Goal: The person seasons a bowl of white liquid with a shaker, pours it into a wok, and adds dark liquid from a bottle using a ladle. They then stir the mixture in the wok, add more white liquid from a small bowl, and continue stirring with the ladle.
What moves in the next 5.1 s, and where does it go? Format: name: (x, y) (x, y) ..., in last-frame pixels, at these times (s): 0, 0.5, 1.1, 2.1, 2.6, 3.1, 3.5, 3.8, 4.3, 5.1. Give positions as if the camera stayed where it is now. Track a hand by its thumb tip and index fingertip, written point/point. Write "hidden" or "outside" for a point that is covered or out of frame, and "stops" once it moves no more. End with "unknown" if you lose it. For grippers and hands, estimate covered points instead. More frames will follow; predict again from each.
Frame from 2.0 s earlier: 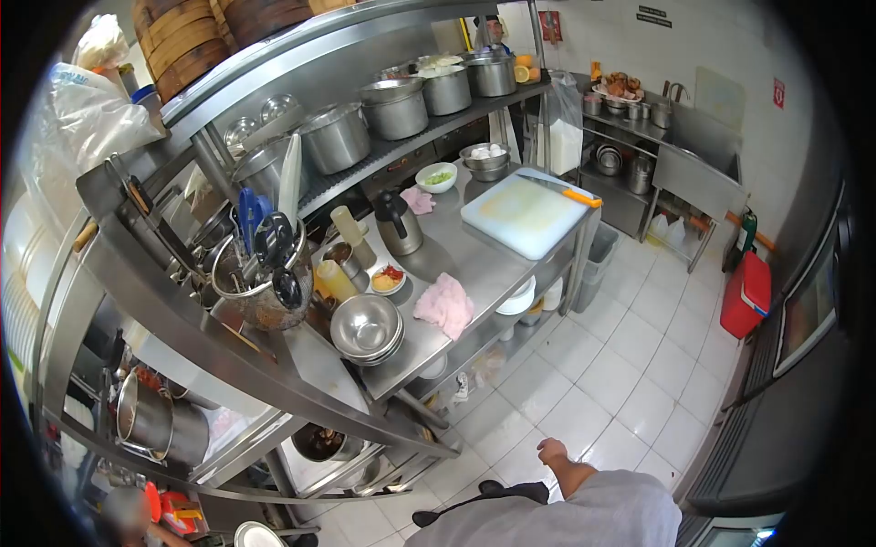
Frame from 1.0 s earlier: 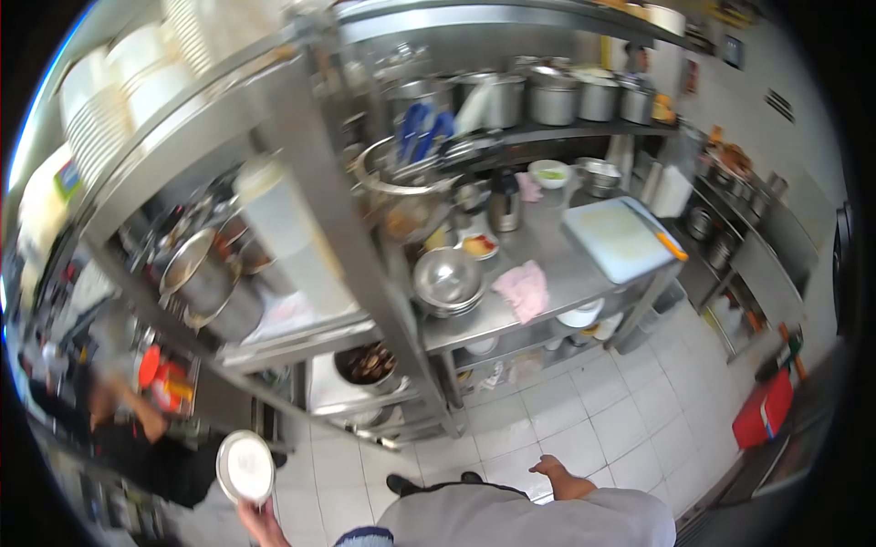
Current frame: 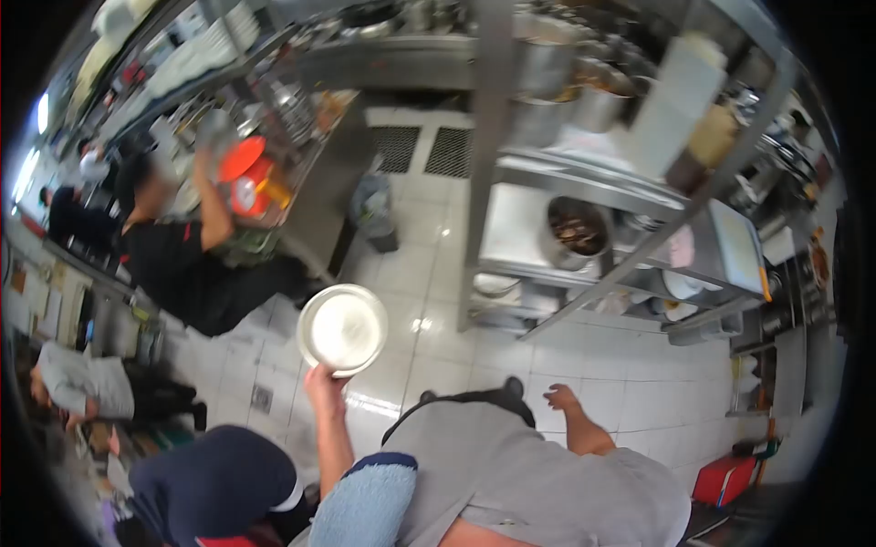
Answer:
metal bowl with white contents: (342, 330) (334, 290) (332, 196) (410, 87) (394, 51) (343, 49) (311, 67) (305, 76) (323, 74) (294, 67)
steel seasoning shaker: hidden hidden hidden (237, 34) (237, 34) (237, 34) (237, 34) (237, 34) (236, 34) (273, 46)
left hand: (329, 362)/(333, 355) (317, 316)/(322, 313) (313, 216)/(318, 214) (393, 94)/(397, 95) (383, 59)/(387, 59) (342, 55)/(342, 57) (319, 68)/(317, 71) (316, 76)/(315, 78) (338, 69)/(335, 72) (301, 66)/(299, 68)
right hand: (543, 396)/(548, 389) (528, 396)/(532, 388) (451, 298)/(458, 295) (479, 251)/(485, 256) (471, 147)/(474, 151) (456, 96)/(457, 99) (382, 56)/(379, 56) (290, 38)/(280, 39) (253, 24)/(230, 33) (279, 45)/(272, 43)

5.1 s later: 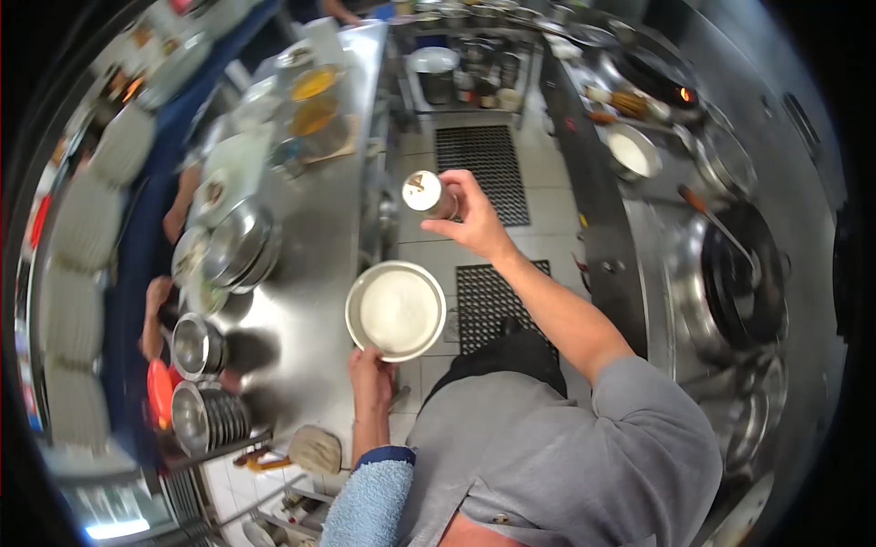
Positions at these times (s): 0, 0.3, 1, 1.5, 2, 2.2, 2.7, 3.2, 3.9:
metal bowl with white contents: (396, 310) (511, 205) (542, 119) (529, 81) (539, 77) (539, 74) (538, 73) (538, 74) (478, 96)
steel seasoning shaker: (431, 196) (595, 185) (590, 93) (550, 53) (550, 46) (553, 49) (552, 39) (547, 43) (530, 52)
left hand: (380, 347)/(381, 339) (485, 228)/(487, 222) (524, 133)/(526, 134) (511, 91)/(515, 91) (522, 85)/(525, 87) (523, 82)/(526, 84) (520, 81)/(523, 84) (521, 82)/(524, 83) (466, 117)/(467, 115)
right hand: (423, 228)/(435, 184) (587, 207)/(603, 175) (595, 90)/(598, 89) (556, 46)/(561, 46) (555, 40)/(560, 40) (559, 42)/(564, 42) (555, 33)/(561, 35) (551, 35)/(556, 36) (541, 52)/(522, 52)

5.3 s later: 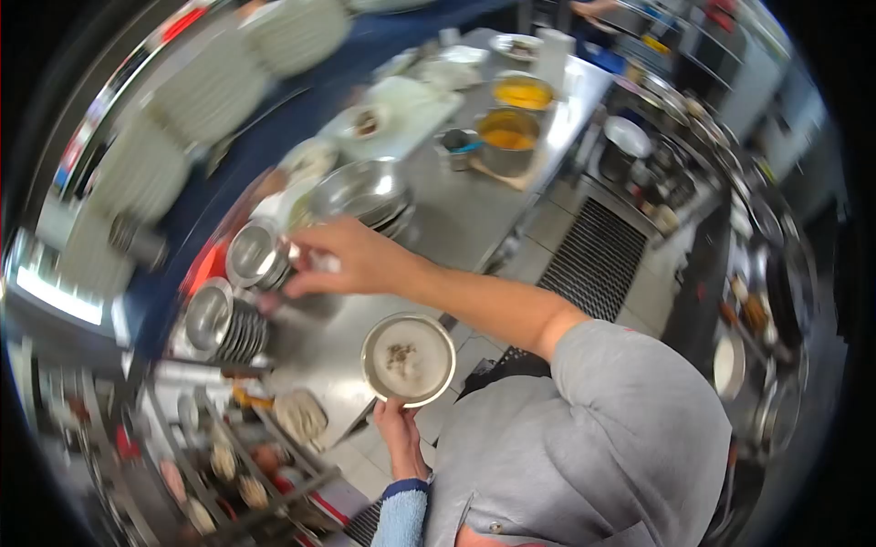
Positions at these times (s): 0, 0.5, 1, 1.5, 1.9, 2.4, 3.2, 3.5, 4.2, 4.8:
metal bowl with white contents: (408, 360) (538, 257) (635, 151) (600, 85) (575, 71) hidden hidden hidden hidden hidden
dark sauce bottle with yellow cap: (650, 200) (650, 200) (650, 200) (650, 200) (650, 200) (658, 206) (675, 220) (726, 226) (764, 227) (782, 219)
left hand: (400, 394)/(399, 387) (514, 276)/(516, 270) (618, 157)/(619, 157) (593, 92)/(592, 91) (576, 80)/(576, 82) (660, 198)/(657, 201) (688, 206)/(681, 206) (733, 210)/(726, 217) (778, 207)/(773, 204) (785, 204)/(782, 208)
right hand: (303, 289)/(301, 250) (628, 342)/(640, 317) (665, 307)/(670, 301) (642, 336)/(642, 340) (658, 299)/(658, 303) (661, 308)/(656, 310) (702, 216)/(702, 223) (749, 208)/(753, 216) (809, 222)/(810, 228) (801, 209)/(807, 217)

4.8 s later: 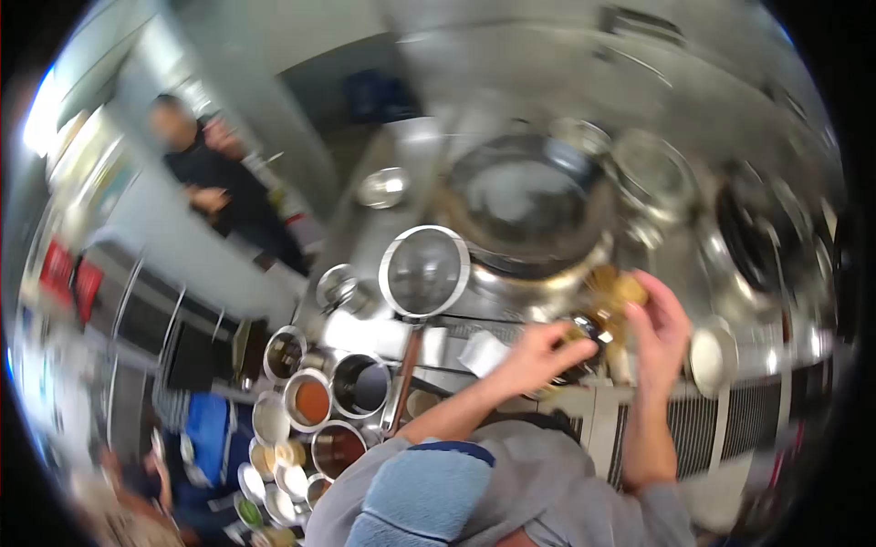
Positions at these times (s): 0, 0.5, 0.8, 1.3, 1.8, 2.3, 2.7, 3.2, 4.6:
dark sauce bottle with yellow cap: (586, 331) (584, 349) (581, 331) (533, 286) (429, 283) (394, 309) (389, 316) (389, 315) (383, 307)
steel ladle with wooden handle: (654, 316) (654, 316) (656, 302) (669, 299) (614, 287) (562, 310) (569, 314) (575, 314) (580, 306)
left hand: (589, 346)/(584, 347) (610, 330)/(599, 345) (599, 320)/(590, 339) (547, 266)/(539, 290) (441, 242)/(432, 265) (419, 266)/(402, 285) (425, 275)/(404, 290) (432, 275)/(408, 288) (429, 265)/(405, 279)
right hand: (628, 304)/(637, 276) (682, 307)/(688, 264) (660, 329)/(669, 318) (669, 345)/(675, 334) (661, 341)/(635, 313) (596, 322)/(574, 322) (597, 321)/(600, 331) (600, 320)/(595, 325) (610, 315)/(617, 317)

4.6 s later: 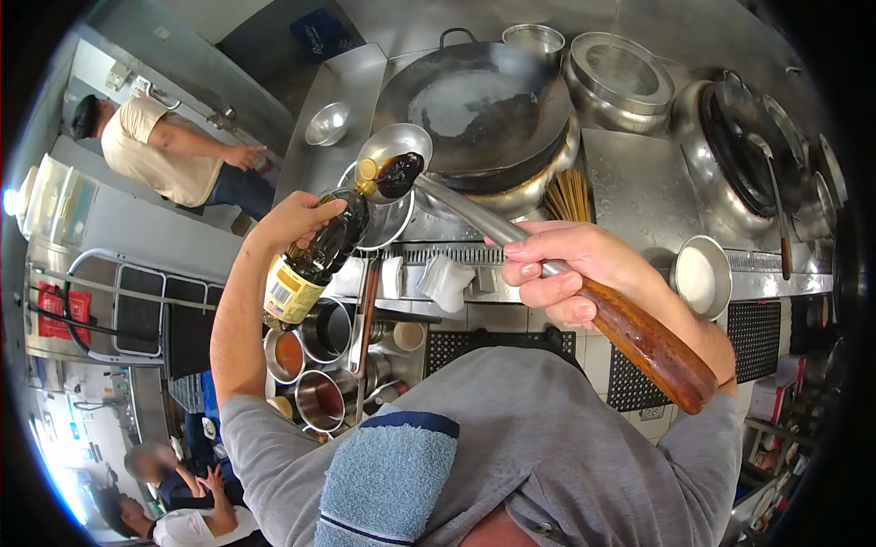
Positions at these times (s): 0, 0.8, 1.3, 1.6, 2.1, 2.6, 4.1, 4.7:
dark sauce bottle with yellow cap: (318, 252) (320, 241) (324, 216) (320, 223) (304, 230) (324, 233) (352, 199) (361, 198)
steel ladle with wooden handle: (502, 230) (502, 216) (537, 205) (556, 168) (569, 140) (559, 142) (520, 167) (549, 182)
left hand: (342, 203)/(320, 223) (343, 196)/(322, 215) (298, 175)/(293, 199) (298, 172)/(298, 196) (271, 210)/(270, 235) (295, 207)/(296, 233) (353, 155)/(341, 177) (376, 149)/(356, 168)
right hand: (517, 247)/(530, 249) (516, 229)/(538, 239) (531, 202)/(533, 216) (538, 168)/(563, 177) (575, 141)/(589, 152) (558, 168)/(560, 146) (544, 185)/(537, 186) (544, 192)/(558, 206)

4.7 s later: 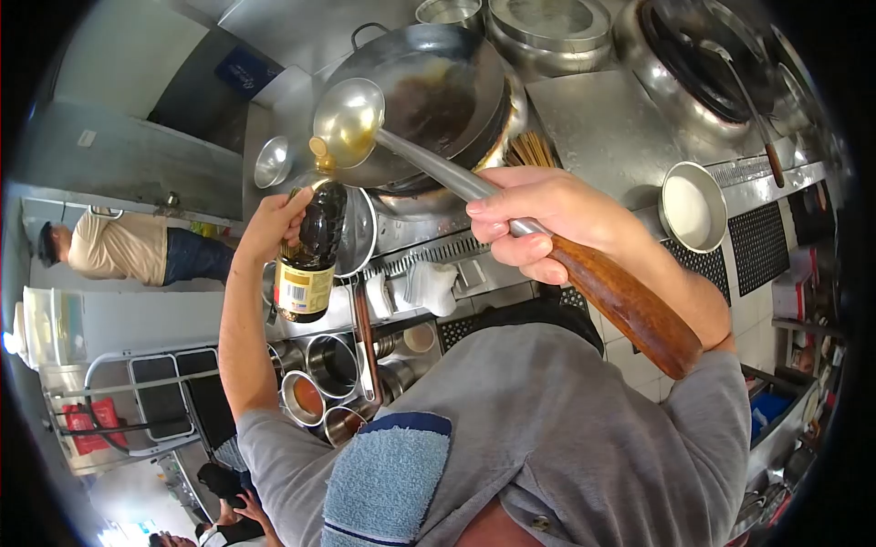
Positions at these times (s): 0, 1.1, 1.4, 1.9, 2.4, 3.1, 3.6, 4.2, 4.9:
steel ladle with wooden handle: (479, 191) (486, 192) (482, 191) (482, 188) (483, 189) (485, 184) (487, 183) (506, 198) (501, 186)
left hand: (310, 189)/(297, 216) (324, 189)/(309, 211) (326, 189)/(308, 209) (325, 188)/(309, 213) (326, 188)/(308, 213) (328, 184)/(309, 209) stops
right hand: (476, 208)/(499, 215) (482, 210)/(500, 207) (480, 210)/(501, 208) (482, 201)/(509, 209) (487, 200)/(498, 216) (488, 195)/(498, 221) (491, 192)/(497, 217) (501, 195)/(528, 223) (501, 192)/(520, 208)

